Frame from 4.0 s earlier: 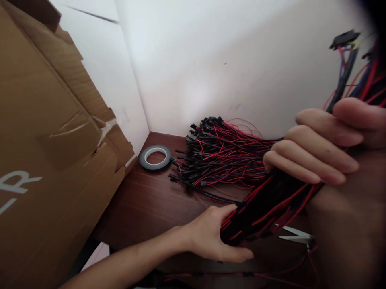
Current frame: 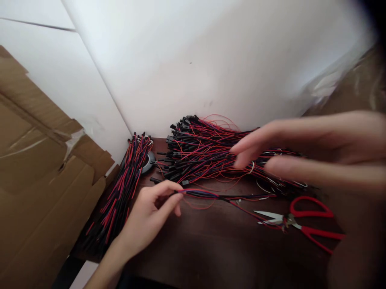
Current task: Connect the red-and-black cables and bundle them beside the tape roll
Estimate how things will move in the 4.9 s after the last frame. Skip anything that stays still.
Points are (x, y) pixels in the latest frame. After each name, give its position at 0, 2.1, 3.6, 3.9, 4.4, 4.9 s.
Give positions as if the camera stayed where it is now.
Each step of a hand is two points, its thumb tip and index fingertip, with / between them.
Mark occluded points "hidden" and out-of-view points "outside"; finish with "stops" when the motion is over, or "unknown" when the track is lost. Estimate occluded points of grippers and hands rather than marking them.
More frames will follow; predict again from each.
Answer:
branched red-and-black cable harness: (202, 193) (196, 209) (188, 204) (184, 196) (187, 185) (194, 167)
left hand: (183, 194)/(186, 197) (162, 206)/(167, 211) (166, 200)/(171, 189) (164, 195)/(168, 194) (159, 194)/(162, 189) (157, 190)/(158, 187)
right hand: (260, 168)/(236, 157) (275, 158)/(269, 162) (208, 203)/(205, 206) (202, 196)/(201, 198) (211, 190)/(219, 187) (231, 164)/(237, 167)

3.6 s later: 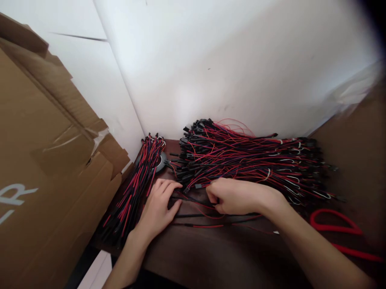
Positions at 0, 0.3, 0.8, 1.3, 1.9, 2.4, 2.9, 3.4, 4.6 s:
branched red-and-black cable harness: (200, 204) (197, 196) (202, 185) (209, 168) (193, 174) (191, 176) (186, 174) (186, 169) (214, 160)
left hand: (178, 199)/(183, 188) (177, 193)/(180, 193) (172, 191)/(176, 187) (171, 188)/(173, 185) (165, 186)/(168, 184) (162, 186)/(166, 188) (154, 181)/(158, 182) (155, 180)/(157, 180) (205, 172)/(215, 167)
right hand: (222, 205)/(219, 208) (217, 197)/(215, 199) (228, 191)/(234, 189) (249, 167)/(254, 170) (217, 168)/(217, 170) (218, 163)/(220, 166) (211, 170)/(224, 181) (214, 166)/(218, 166) (219, 160)/(222, 162)

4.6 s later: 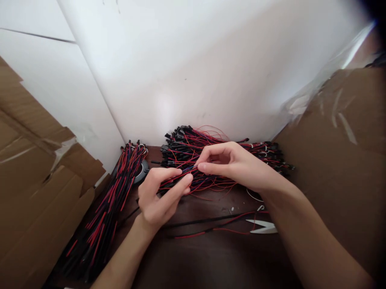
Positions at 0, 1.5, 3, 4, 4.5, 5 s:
branched red-and-black cable harness: (192, 170) (185, 169) (193, 172) (187, 177) (204, 167) (204, 168)
left hand: (183, 182)/(193, 178) (177, 172)/(177, 172) (184, 178)/(186, 177) (187, 181)/(186, 180) (183, 177)/(184, 177) (174, 170)/(178, 173)
right hand: (196, 170)/(199, 172) (191, 162)/(194, 168) (198, 165)/(205, 171) (187, 179)/(187, 182) (235, 159)/(237, 162) (243, 167)/(243, 168)

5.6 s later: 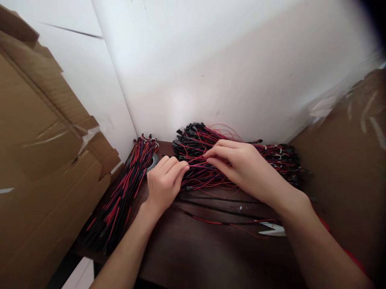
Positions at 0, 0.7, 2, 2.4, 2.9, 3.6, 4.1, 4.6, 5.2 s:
branched red-and-black cable harness: (199, 164) (194, 169) (191, 181) (191, 179) (193, 180) (196, 177) (193, 180) (197, 186) (199, 183)
left hand: (187, 167)/(188, 169) (187, 167)/(189, 169) (183, 166)/(176, 155) (180, 162)/(171, 154) (180, 162)/(171, 154) (184, 158)/(189, 156) (174, 152)/(179, 161) (169, 150)/(169, 163) (162, 147)/(166, 158)
right hand: (208, 159)/(203, 162) (196, 176)/(198, 174) (205, 195)/(199, 193) (207, 195)/(199, 188) (208, 195)/(205, 195) (208, 193)/(203, 191) (205, 196)/(198, 192) (216, 187)/(218, 195) (219, 200)/(218, 194)

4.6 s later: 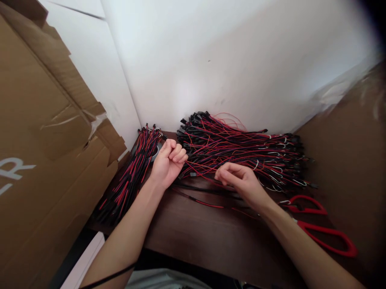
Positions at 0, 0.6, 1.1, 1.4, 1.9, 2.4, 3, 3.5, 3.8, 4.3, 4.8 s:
branched red-and-black cable harness: (201, 170) (202, 168) (200, 175) (203, 171) (205, 164) (206, 160) (203, 181) (201, 176) (204, 165) (206, 156) (208, 156)
left hand: (173, 137)/(174, 148) (167, 133)/(171, 144) (163, 133)/(168, 144) (158, 135)/(164, 144) (155, 137)/(162, 143) (157, 135)/(164, 144) (152, 139)/(159, 144) (146, 140)/(153, 145) (144, 141)/(151, 145) (145, 141)/(150, 146) (148, 141)/(149, 147)
right hand: (219, 171)/(220, 179) (221, 183)/(220, 178) (218, 175)/(220, 178) (229, 160)/(229, 163) (236, 169)/(235, 169) (240, 164)/(238, 167) (236, 176)/(233, 179) (237, 169)/(231, 169) (246, 159)/(242, 162) (251, 153)/(248, 159) (259, 148)/(262, 163)

